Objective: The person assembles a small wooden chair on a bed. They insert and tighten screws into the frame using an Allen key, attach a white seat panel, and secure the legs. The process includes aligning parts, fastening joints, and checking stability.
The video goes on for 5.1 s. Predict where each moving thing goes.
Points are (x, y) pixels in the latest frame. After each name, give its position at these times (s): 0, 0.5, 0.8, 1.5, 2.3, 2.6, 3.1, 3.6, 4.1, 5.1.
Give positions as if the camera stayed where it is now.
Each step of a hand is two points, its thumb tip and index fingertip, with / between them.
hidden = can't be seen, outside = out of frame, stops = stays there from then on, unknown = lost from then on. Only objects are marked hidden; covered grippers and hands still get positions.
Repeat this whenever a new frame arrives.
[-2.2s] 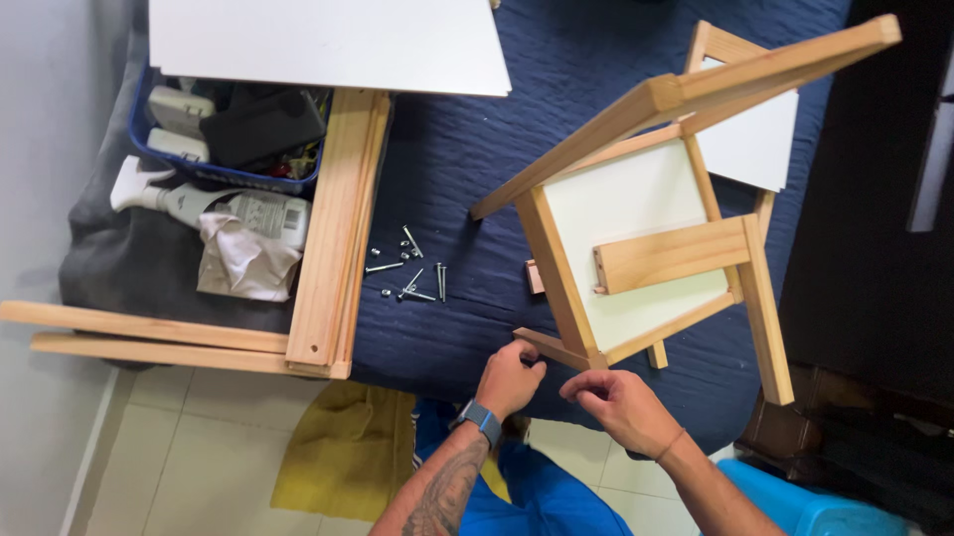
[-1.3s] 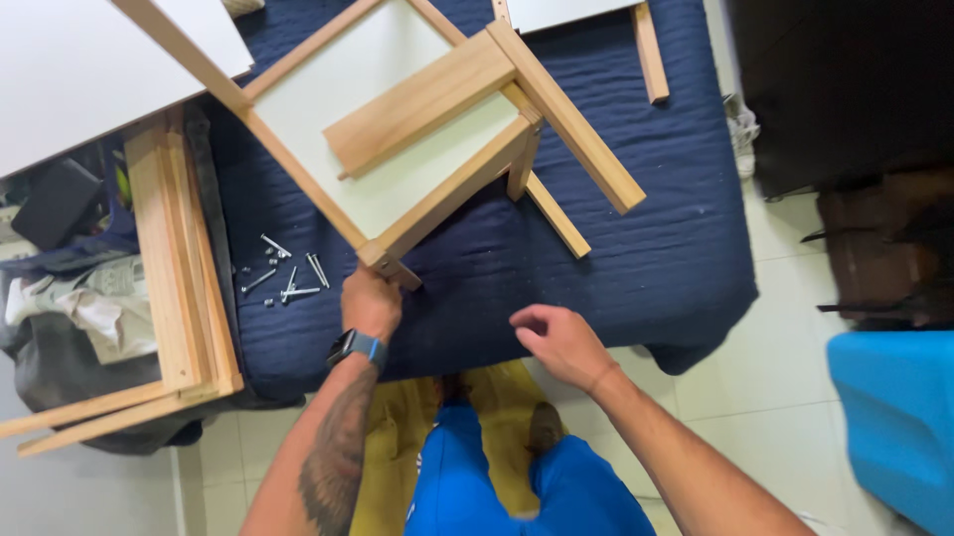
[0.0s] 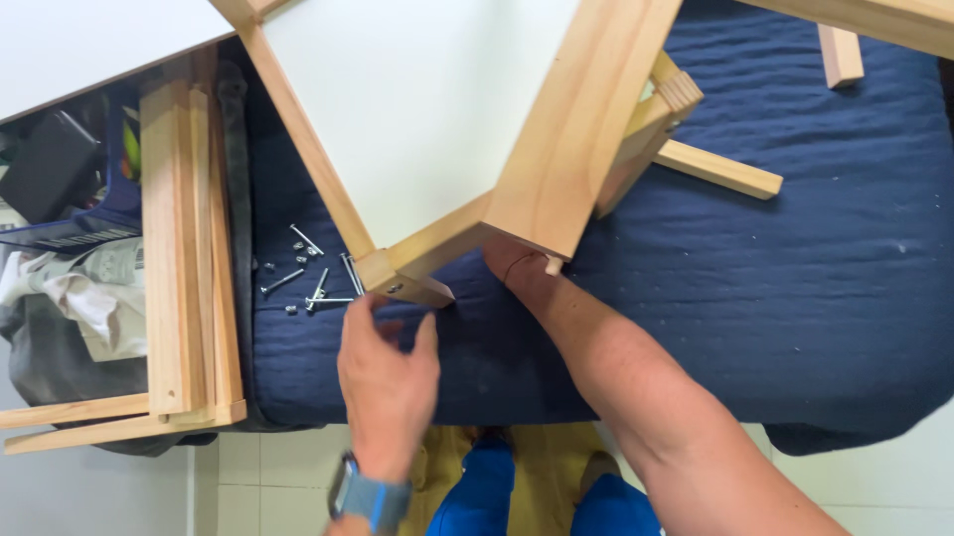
wooden leg frame with rails: (648, 97) (648, 97) (648, 97) outside outside hidden hidden hidden hidden hidden
metal Allen key: hidden (535, 367) (577, 442) (924, 4) hidden hidden hidden hidden hidden hidden
left hand: (429, 318)/(388, 294) (541, 414)/(528, 376) (595, 458)/(609, 441) (674, 107)/(602, 16) outside (407, 66)/outside outside outside unknown
right hand: (488, 211)/(494, 180) (534, 397)/(532, 386) (623, 480)/(630, 426) outside/(861, 19) (797, 65)/(754, 106) outside unknown

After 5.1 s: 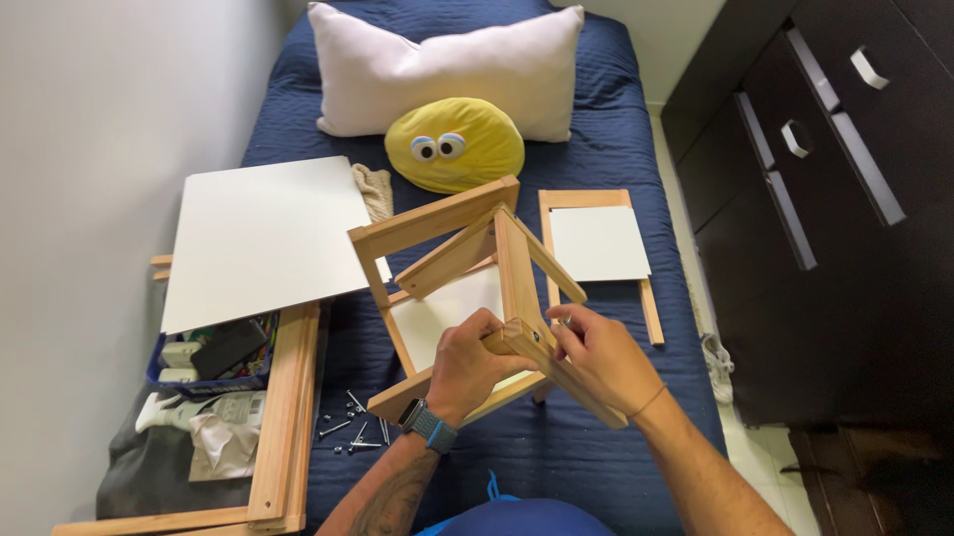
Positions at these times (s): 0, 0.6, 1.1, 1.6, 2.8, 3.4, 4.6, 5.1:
wooden leg frame with rails: (517, 283) (537, 267) (507, 265) (483, 267) (523, 297) (514, 303) (529, 287) (530, 284)
metal Allen key: (566, 322) (601, 354) (542, 324) (509, 321) (552, 358) (552, 383) (550, 310) (557, 339)
left hand: (539, 364)/(498, 341) (555, 346)/(523, 330) (529, 347)/(498, 334) (512, 343)/(484, 333) (533, 321)/(523, 312) (513, 321)/(504, 334) (540, 301)/(524, 310) (543, 305)/(528, 314)
right hand: (559, 328)/(552, 319) (597, 326)/(583, 329) (555, 324)/(553, 315) (515, 317)/(516, 312) (542, 359)/(542, 376) (538, 388)/(542, 391) (552, 315)/(562, 280) (566, 321)/(561, 309)

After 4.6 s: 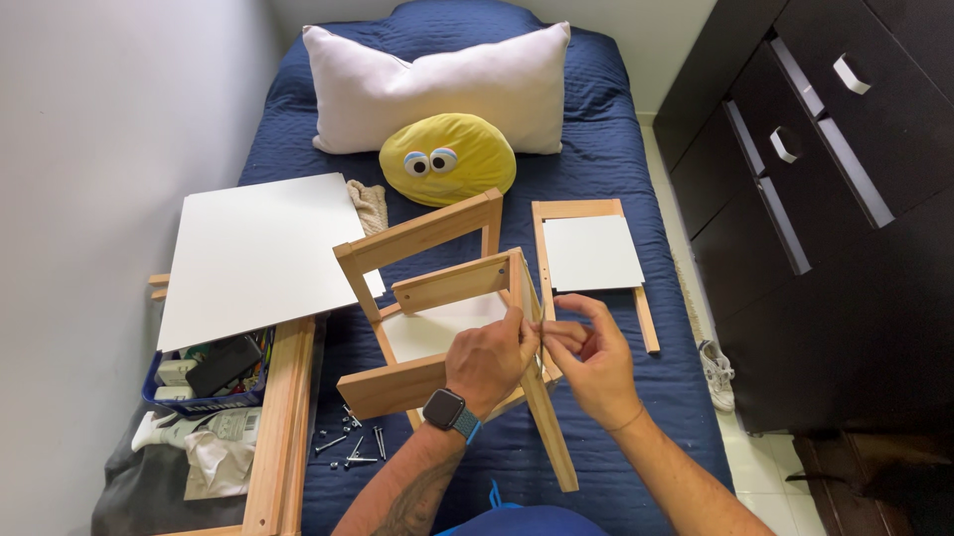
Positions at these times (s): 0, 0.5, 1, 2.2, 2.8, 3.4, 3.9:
metal Allen key: (543, 333) (552, 361) (561, 398) (550, 357) (550, 356) (561, 374) (548, 357)
right hand: (546, 338)/(554, 303) (560, 343)/(555, 330) (553, 367)/(546, 364) (557, 358)/(549, 347) (559, 359)/(553, 350) (561, 362)/(552, 342) (560, 354)/(552, 345)

